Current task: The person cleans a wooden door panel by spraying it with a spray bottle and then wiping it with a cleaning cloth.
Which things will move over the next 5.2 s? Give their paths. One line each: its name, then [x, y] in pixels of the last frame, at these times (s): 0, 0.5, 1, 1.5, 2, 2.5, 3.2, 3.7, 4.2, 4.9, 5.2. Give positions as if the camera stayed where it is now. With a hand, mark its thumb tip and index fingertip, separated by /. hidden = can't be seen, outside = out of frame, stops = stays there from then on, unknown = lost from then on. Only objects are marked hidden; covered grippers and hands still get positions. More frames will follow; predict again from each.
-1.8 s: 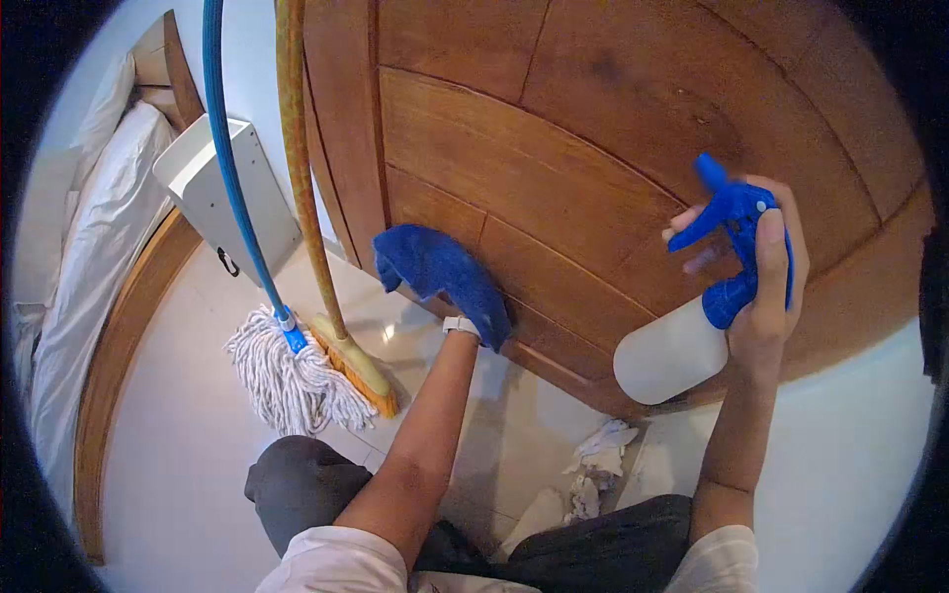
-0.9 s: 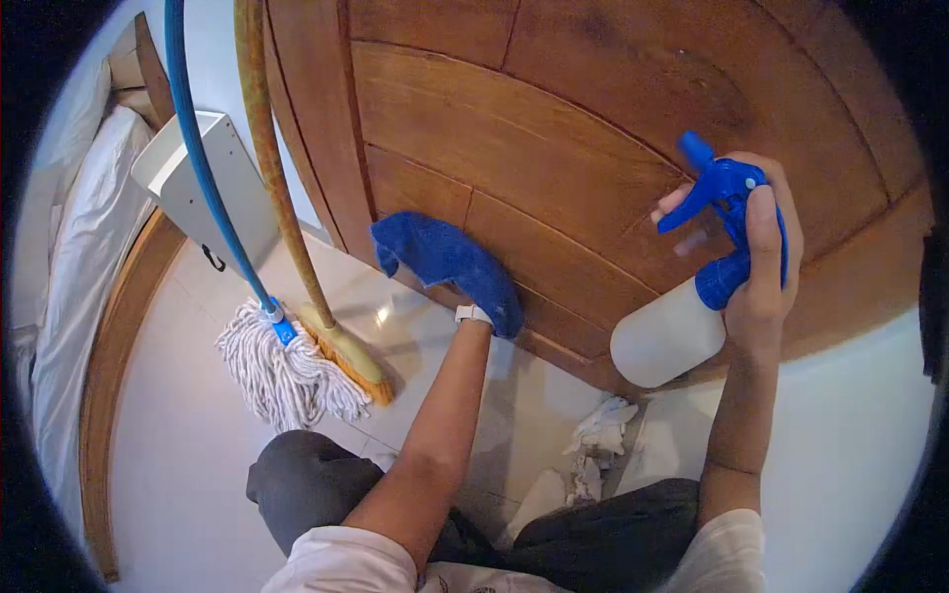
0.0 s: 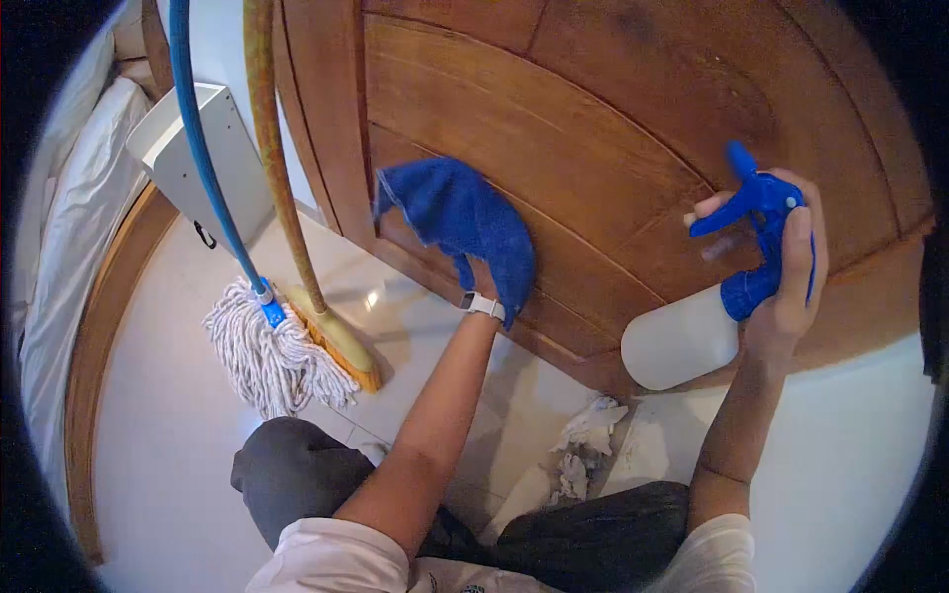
blue cleaning cloth: [467, 221] [471, 283] [500, 242] [497, 309] [471, 308] [465, 337] [436, 307] [375, 175] [434, 254] [437, 133] [428, 176]
white spray bottle with blue trigger: [727, 299] [729, 312] [762, 290] [731, 261] [718, 287] [670, 313] [599, 212] [592, 274] [608, 322] [621, 327] [627, 342]
left hand: [481, 234]/[490, 219] [490, 259]/[495, 248] [559, 283]/[567, 271] [537, 363]/[539, 354] [494, 378]/[494, 368] [484, 394]/[483, 381] [460, 325]/[451, 298] [448, 209]/[436, 171] [461, 215]/[455, 207] [423, 103]/[403, 122] [413, 136]/[393, 168]
right hand: [805, 206]/[754, 171] [818, 205]/[756, 172] [871, 230]/[796, 168] [844, 203]/[755, 140] [846, 206]/[725, 122] [683, 249]/[614, 174] [555, 177]/[572, 132] [546, 257]/[558, 199] [566, 310]/[574, 255] [582, 316]/[590, 257] [583, 334]/[589, 270]

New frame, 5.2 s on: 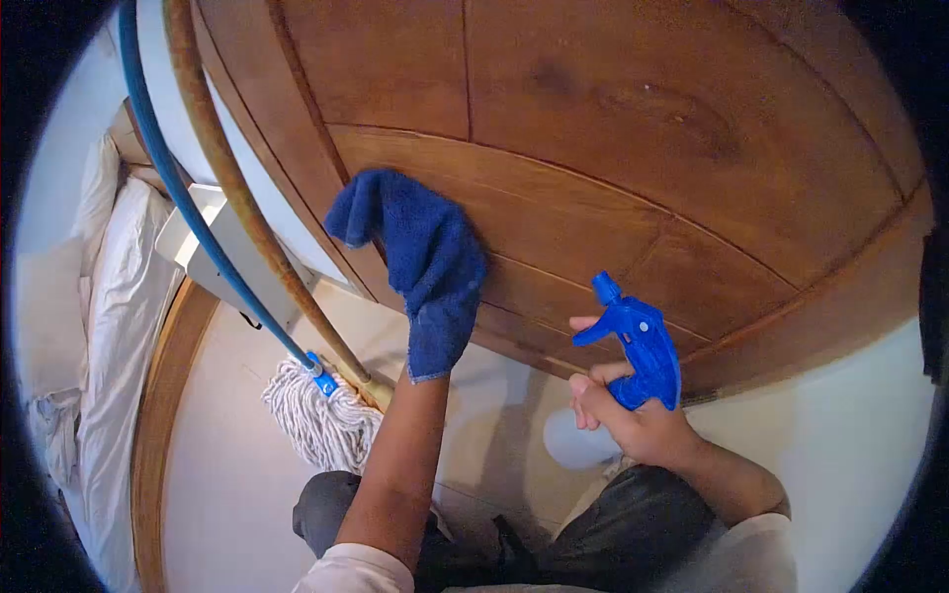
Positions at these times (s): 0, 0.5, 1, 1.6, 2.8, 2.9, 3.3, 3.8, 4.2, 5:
blue cleaning cloth: [424, 259] [423, 293] [448, 314] [460, 293] [445, 281] [441, 289] [448, 336] [448, 247] [447, 263] [449, 330]
white spray bottle with blue trigger: [623, 385] [613, 402] [609, 396] [597, 388] [606, 382] [605, 381] [605, 385] [610, 376] [605, 378] [607, 384]
left hand: [402, 227]/[392, 258] [406, 264]/[404, 287] [451, 270]/[462, 282] [500, 275]/[500, 283] [484, 271]/[478, 266] [478, 278]/[473, 273] [470, 301]/[462, 293] [497, 294]/[490, 281] [502, 293]/[493, 282] [477, 309]/[463, 293]
right hand: [578, 386]/[579, 323] [563, 404]/[559, 356] [562, 399]/[558, 352] [545, 396]/[539, 348] [563, 394]/[557, 345] [562, 392]/[557, 344] [560, 396]/[551, 351] [563, 386]/[556, 353] [563, 389]/[559, 352] [563, 393]/[558, 343]

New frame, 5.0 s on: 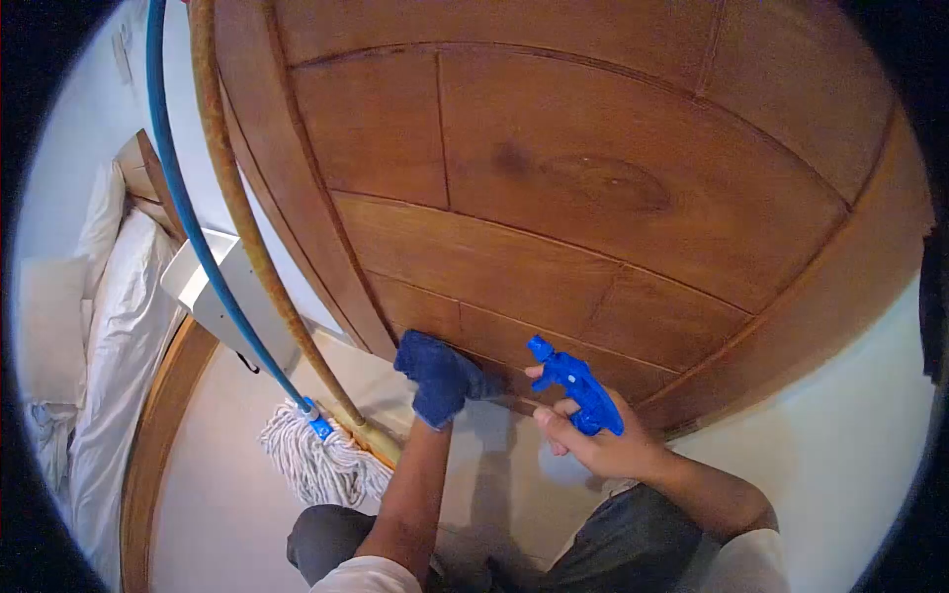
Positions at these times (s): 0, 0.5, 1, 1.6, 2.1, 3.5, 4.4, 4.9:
blue cleaning cloth: [439, 375] [436, 317] [424, 290] [383, 218] [347, 248] [322, 218] [302, 222] [355, 229]
white spray bottle with blue trigger: [580, 411] [579, 400] [577, 398] [565, 409] [566, 411] [569, 413] [561, 427] [567, 421]
left hand: [465, 355]/[451, 341] [473, 324]/[474, 319] [452, 300]/[456, 290] [400, 217]/[408, 203] [343, 224]/[344, 206] [314, 205]/[317, 179] [295, 198]/[291, 182] [340, 195]/[334, 176]
right hand: [538, 420]/[532, 376] [537, 409]/[533, 378] [536, 409]/[530, 381] [528, 425]/[522, 387] [530, 425]/[522, 386] [530, 428]/[526, 399] [527, 442]/[514, 397] [531, 438]/[521, 395]

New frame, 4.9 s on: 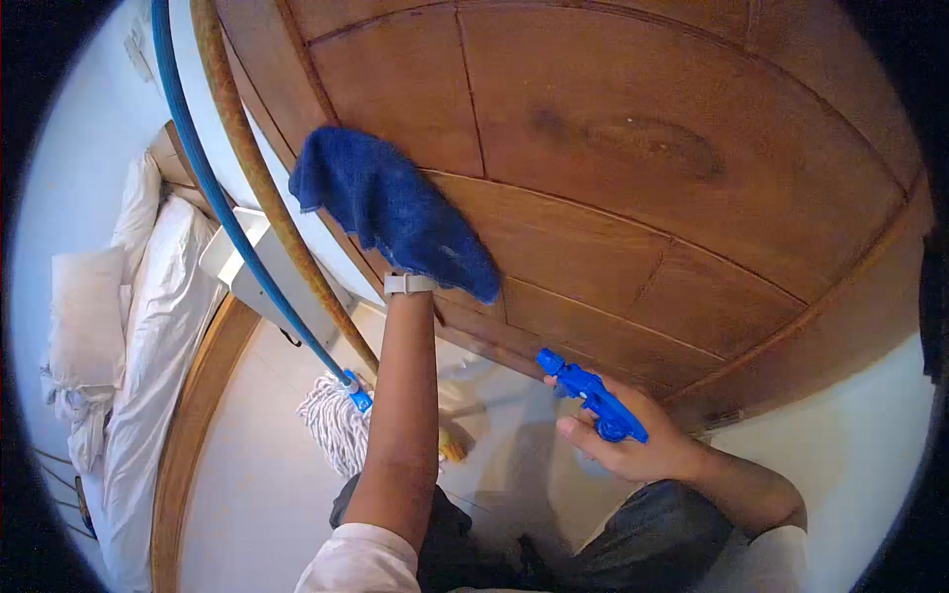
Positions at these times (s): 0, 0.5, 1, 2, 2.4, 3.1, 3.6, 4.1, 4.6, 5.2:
blue cleaning cloth: [393, 208] [394, 237] [401, 256] [464, 265] [495, 338] [471, 380] [496, 425] stops
white spray bottle with blue trigger: [602, 412] [599, 420] [590, 428] [585, 399] [586, 391] [561, 404] [566, 421] [562, 421] [548, 418] [552, 416]
left hand: [376, 174]/[368, 156] [385, 205]/[376, 186] [373, 227]/[361, 209] [510, 303]/[498, 267] [513, 348]/[518, 305] [496, 398]/[507, 377] [291, 290]/[276, 285] [322, 263]/[325, 269] [328, 265]/[335, 278] [325, 272]/[337, 291]
right hand: [565, 428]/[559, 382] [559, 437]/[552, 390] [553, 445]/[539, 398] [543, 411]/[547, 363] [538, 395]/[548, 358] [518, 404]/[526, 393] [527, 413]/[533, 411] [523, 420]/[527, 411] [509, 415]/[513, 407] [512, 415]/[514, 404]

